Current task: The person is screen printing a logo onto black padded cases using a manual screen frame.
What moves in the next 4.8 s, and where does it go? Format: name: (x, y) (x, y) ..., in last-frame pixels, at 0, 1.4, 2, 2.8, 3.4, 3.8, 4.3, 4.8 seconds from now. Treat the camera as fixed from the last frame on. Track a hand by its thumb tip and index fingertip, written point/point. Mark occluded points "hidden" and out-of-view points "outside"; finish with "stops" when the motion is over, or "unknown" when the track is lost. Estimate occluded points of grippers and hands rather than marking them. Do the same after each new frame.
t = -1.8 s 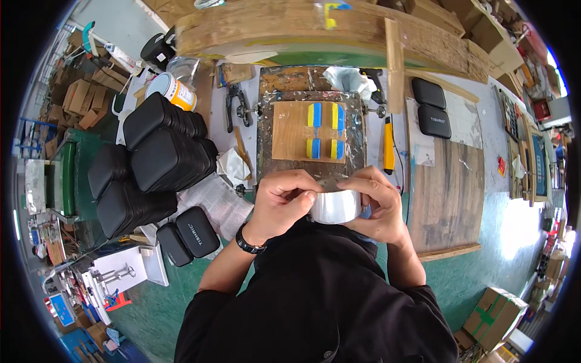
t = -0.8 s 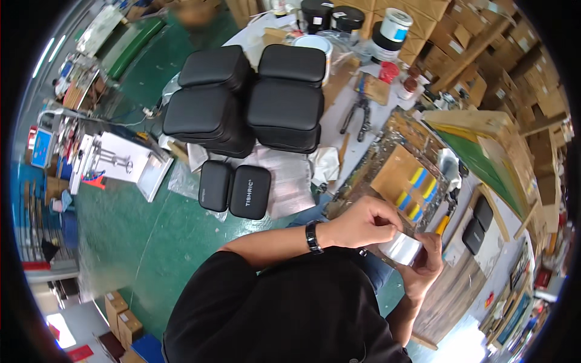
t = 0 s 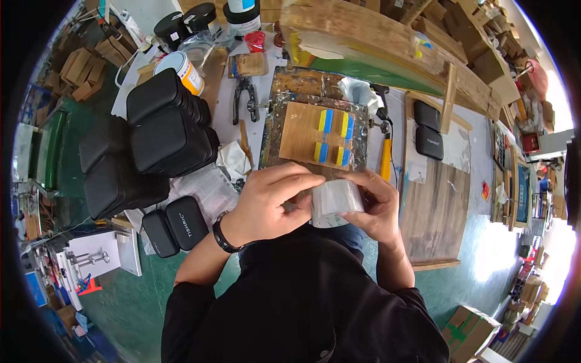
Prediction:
roll of clear tape: (337, 200) (338, 192) (400, 265) (239, 79) (208, 81) stops
left hand: (304, 201)/(320, 183) (300, 188)/(300, 174) outside (251, 166)/(240, 147) (329, 130)/(322, 106) (306, 89)/(297, 79) (295, 86)/(294, 69) (300, 90)/(299, 74)
right hand: (337, 215)/(339, 180) (340, 224)/(341, 198) (385, 332)/(388, 321) (250, 127)/(241, 101) (343, 146)/(352, 140) (335, 90)/(340, 95) (339, 76)/(339, 82) (335, 81)/(334, 101)

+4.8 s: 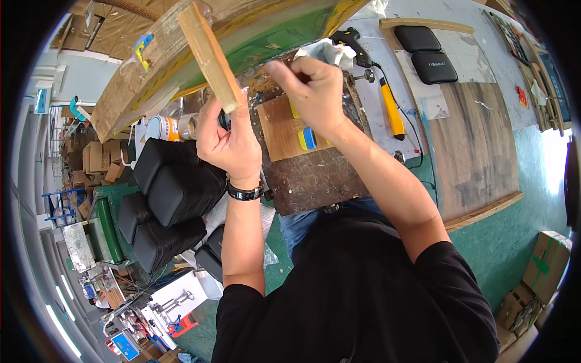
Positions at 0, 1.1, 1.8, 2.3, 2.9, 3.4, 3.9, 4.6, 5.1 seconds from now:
wooden screen printing frame: (231, 50) (231, 37) (230, 48) (237, 36) (237, 36) (237, 36) (237, 36) (237, 36) (220, 38)
wooden squeegee: hidden (256, 9) (256, 9) (256, 9) (256, 9) (256, 9) (256, 9) (256, 9) (263, 32)
black padded case: (160, 177) (160, 177) (160, 177) (160, 177) (164, 177) (193, 166) (289, 125) (287, 126) (246, 137)
left hand: (240, 99)/(227, 88) (257, 68)/(257, 75) (236, 85)/(238, 85) (225, 180)/(217, 166) (189, 210)/(158, 182) (214, 209)/(198, 186) (314, 153)/(309, 97) (341, 163)/(322, 104) (133, 161)/(161, 94)
right hand: (270, 67)/(285, 85) (298, 110)/(308, 122) (302, 121)/(315, 127) (265, 111)/(258, 101) (250, 171)/(241, 163) (206, 184)/(205, 164) (339, 133)/(338, 114) (348, 142)/(340, 118) (392, 49)/(383, 30)

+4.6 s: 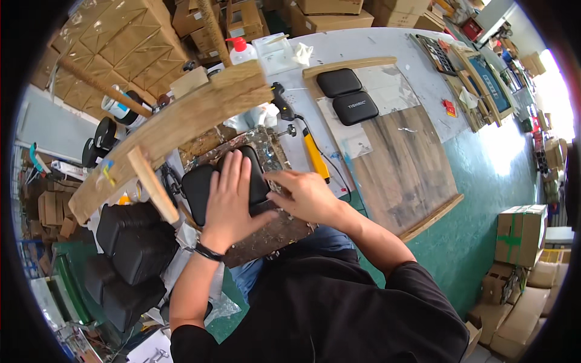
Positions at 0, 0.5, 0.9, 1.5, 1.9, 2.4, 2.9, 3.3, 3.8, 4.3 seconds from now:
wooden screen printing frame: (172, 134) (153, 141) (224, 195) (234, 189) (234, 188) (233, 189) (164, 159) (171, 136) stops
wooden squeegee: (190, 83) (199, 105) (207, 123) (244, 208) (234, 172) (241, 175) (193, 81) stops
black padded case: (224, 184) (188, 200) (188, 200) (188, 200) (188, 200) (188, 200) (188, 200) (188, 200) (216, 186) (192, 203)
left hand: (275, 213)/(251, 163) (99, 231)/(114, 170) (216, 247)/(211, 227) (230, 248)/(219, 225) (221, 248)/(204, 226) (215, 246)/(204, 223) (98, 230)/(121, 169) (159, 203)/(159, 172) (235, 234)/(237, 226) (164, 216)/(177, 197)
right hand: (278, 195)/(269, 174) (308, 107)/(300, 90) (235, 120)/(216, 105) (277, 199)/(261, 191) (256, 169)/(247, 163) (264, 177)/(250, 167) (285, 81)/(281, 64) (283, 181)/(269, 144) (264, 200)/(224, 147) (239, 242)/(227, 185)

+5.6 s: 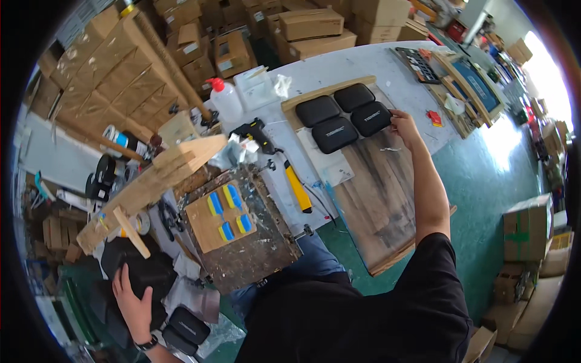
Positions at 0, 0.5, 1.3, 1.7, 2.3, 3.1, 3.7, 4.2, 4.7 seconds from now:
wooden screen printing frame: (153, 189) (153, 189) (153, 189) (153, 189) (153, 189) (153, 189) (153, 189) (156, 175) (230, 217)
wooden squeegee: (176, 128) (176, 128) (176, 128) (176, 128) (176, 128) (176, 128) (176, 128) (190, 151) (205, 172)
black padded case: (132, 272) (121, 267) (129, 263) (133, 263) (143, 255) (148, 257) (209, 220) (181, 235) (181, 235)
stack of black padded cases: (145, 277) (145, 277) (142, 260) (150, 256) (167, 243) (151, 259) (160, 253) stops
left hand: (144, 292)/(123, 264) (142, 285)/(122, 261) (151, 279)/(124, 281) (165, 288)/(144, 285) (189, 266)/(170, 268) (229, 276)/(221, 268) (220, 246)/(216, 240) (120, 239)/(136, 203) (217, 270)/(210, 252)
right hand: (394, 121)/(389, 113) (367, 144)/(360, 133) (156, 266)/(157, 247) (144, 248)/(153, 234) (140, 228)/(143, 219) (189, 268)/(144, 234) (253, 232)/(217, 197) (273, 168)/(265, 145) (221, 173)/(208, 163)

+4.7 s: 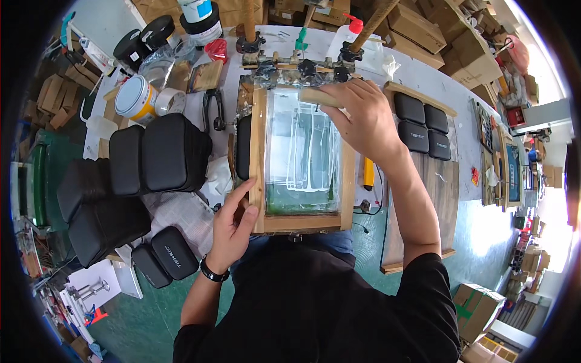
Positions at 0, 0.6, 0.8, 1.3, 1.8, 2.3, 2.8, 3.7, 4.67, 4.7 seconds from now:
wooden screen printing frame: (302, 156) (301, 158) (315, 163) (350, 71) stops
wooden squeegee: (321, 97) (332, 143) (331, 79) (333, 55) (334, 31) (334, 31) hidden hidden hidden hidden
black padded case: (243, 147) (243, 147) (257, 147) (281, 147) (276, 148) (281, 179) (352, 166) (447, 135) stops
black padded case: (148, 156) (148, 156) (148, 156) (148, 156) (163, 148) (158, 148) (186, 190) (238, 166) (283, 147) (283, 147)
left hand: (253, 208)/(253, 183) (242, 208)/(239, 179) (223, 210)/(223, 165) (205, 183)/(188, 92) (173, 191)/(169, 116) (177, 192)/(166, 115) (222, 239)/(221, 156) (287, 221)/(294, 134) (266, 185)/(260, 139) (266, 185)/(261, 141)
right hand: (330, 108)/(326, 90) (344, 155)/(338, 139) (352, 82)/(351, 60) (326, 139)/(330, 129) (313, 142)/(312, 126) (308, 215)/(320, 149) (360, 204)/(384, 162) (440, 152)/(457, 147) (306, 180)/(306, 133) (305, 181)/(305, 133)

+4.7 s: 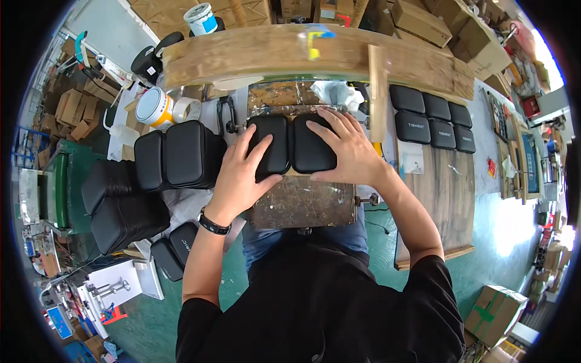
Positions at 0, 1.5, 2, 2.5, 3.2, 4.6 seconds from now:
wooden screen printing frame: (318, 56) (305, 149) (304, 107) (324, 54) (324, 54) (315, 55)
wooden squeegee: hidden (314, 183) (320, 38) (320, 38) (320, 38) hidden
black padded case: (291, 143) (251, 143) (251, 143) (290, 145) (418, 184) (411, 171)
black padded case: (169, 156) (169, 156) (169, 156) (169, 156) (193, 153) (281, 144)
left hand: (277, 181)/(270, 139) (258, 196)/(260, 174) (190, 145)/(226, 91) (187, 178)/(159, 120) (203, 201)/(202, 126) (172, 111)/(232, 81)
right hand: (314, 175)/(311, 129) (328, 182)/(320, 175) (381, 56)/(383, 38) (329, 176)/(310, 113) (401, 208)/(440, 198) (455, 80)/(455, 68)

